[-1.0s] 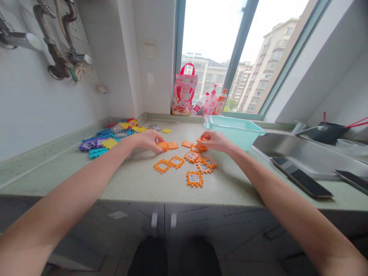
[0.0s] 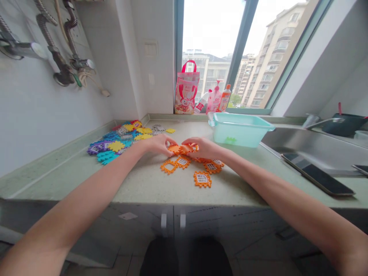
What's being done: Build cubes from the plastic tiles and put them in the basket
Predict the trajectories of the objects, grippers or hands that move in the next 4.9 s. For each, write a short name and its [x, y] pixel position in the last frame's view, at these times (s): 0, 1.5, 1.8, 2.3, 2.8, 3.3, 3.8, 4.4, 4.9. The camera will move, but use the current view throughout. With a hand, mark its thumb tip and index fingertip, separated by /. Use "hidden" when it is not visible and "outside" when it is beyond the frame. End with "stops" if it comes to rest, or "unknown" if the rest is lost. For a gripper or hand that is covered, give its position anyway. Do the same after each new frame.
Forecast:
stack of solid orange tiles: [176, 150] [185, 148] [184, 147] [184, 145] [185, 145] [183, 141] [183, 142] stops
left hand: [171, 155]/[178, 148] [185, 152]/[185, 142] [183, 154]/[185, 139] [183, 153]/[185, 134] [186, 154]/[186, 135] [186, 151]/[185, 133] [184, 148]/[179, 143] [186, 149]/[181, 139] [178, 138]/[173, 128]
right hand: [189, 153]/[183, 146] [195, 142]/[192, 140] [195, 142]/[193, 138] [195, 139]/[190, 137] [213, 151]/[205, 147] [189, 140]/[186, 136] [191, 143]/[188, 140] [195, 141]/[188, 141] [207, 147]/[199, 143]

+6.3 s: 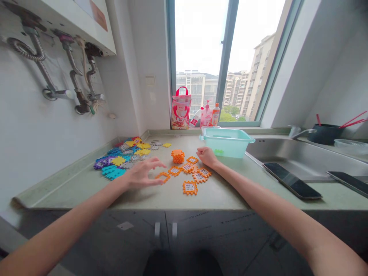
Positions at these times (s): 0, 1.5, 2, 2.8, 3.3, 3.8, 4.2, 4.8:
left hand: [162, 178]/[164, 169] [160, 178]/[158, 172] [155, 182]/[161, 172] [149, 179]/[163, 176] [157, 188]/[154, 178] [165, 192]/[158, 185] stops
right hand: [197, 154]/[202, 157] [189, 143]/[185, 141] [177, 140]/[179, 135] [190, 150]/[190, 151] [197, 154]/[195, 154] [165, 182]/[165, 181] [167, 184]/[166, 183] [166, 185]/[163, 179]

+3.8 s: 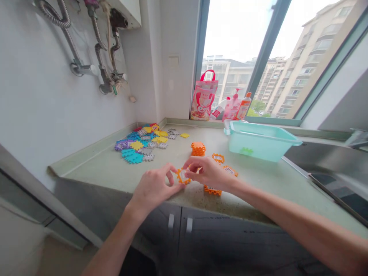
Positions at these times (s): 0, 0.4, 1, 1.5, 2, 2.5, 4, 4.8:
orange frame tile: [183, 176] [183, 176] [185, 175] [188, 176] [184, 177] [187, 168] hidden hidden
left hand: [184, 185]/[176, 176] [182, 183]/[176, 177] [182, 184]/[177, 178] [179, 181]/[176, 173] [186, 186]/[187, 181] [189, 175]/[186, 163] [194, 171]/[196, 152] [194, 171]/[196, 152]
right hand: [185, 175]/[184, 174] [186, 177]/[185, 176] [185, 178]/[182, 171] [192, 161]/[190, 161] [220, 158]/[214, 154] [223, 157]/[213, 152] [213, 166]/[210, 161] [238, 179]/[225, 167]

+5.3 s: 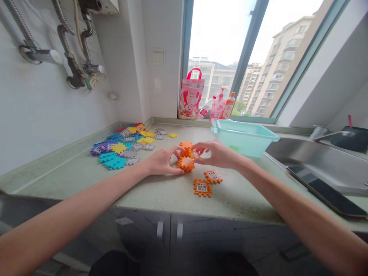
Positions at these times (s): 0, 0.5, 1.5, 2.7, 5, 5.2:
orange tile with white window: [213, 176] [213, 176] [200, 161] hidden hidden hidden
stack of orange window tiles: [186, 164] [186, 162] [186, 162] [187, 162] [238, 120] [237, 128]
left hand: [183, 173]/[185, 154] [184, 173]/[185, 153] [184, 173]/[185, 153] [183, 173]/[184, 154] [171, 127]/[174, 134] [174, 128]/[176, 134]
right hand: [195, 161]/[193, 152] [209, 175]/[204, 163] [203, 157]/[198, 153] [203, 175]/[202, 167] [228, 123]/[231, 125] [228, 128]/[232, 126]

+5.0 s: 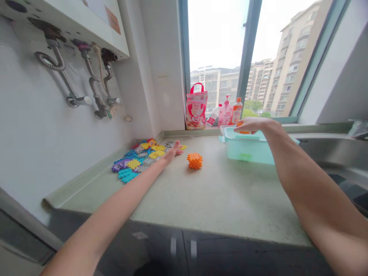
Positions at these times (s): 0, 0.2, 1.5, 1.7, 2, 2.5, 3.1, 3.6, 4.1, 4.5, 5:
stack of solid orange tiles: [195, 161] [195, 161] [201, 138] [218, 136] [242, 135] hidden hidden hidden hidden hidden hidden
stack of orange window tiles: [244, 127] [246, 135] hidden hidden hidden hidden hidden hidden hidden hidden hidden
gray tile: hidden hidden hidden hidden hidden hidden hidden hidden [135, 144] [177, 166] [181, 167]
left hand: [178, 141]/[182, 147] [180, 142]/[184, 146] [184, 157]/[185, 157] [184, 157]/[185, 157] [185, 157]/[185, 156] [185, 158]/[185, 156] [169, 149]/[169, 144] [139, 158]/[143, 146] [140, 147]/[142, 145] [168, 158]/[170, 156] [144, 162]/[141, 156]
right hand: [234, 131]/[238, 133] [236, 136]/[240, 133] [206, 146]/[200, 140] unknown

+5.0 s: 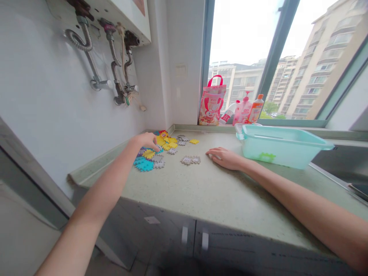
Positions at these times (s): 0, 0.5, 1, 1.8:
gray tile: [159, 164] [159, 164] [184, 168] [184, 168]
left hand: [158, 152]/[154, 146] [162, 165]/[160, 156] [180, 151]/[181, 150] [173, 146]/[174, 138]
right hand: [211, 158]/[205, 155] [211, 158]/[205, 155] [207, 156]/[201, 152] [193, 172]/[183, 165]

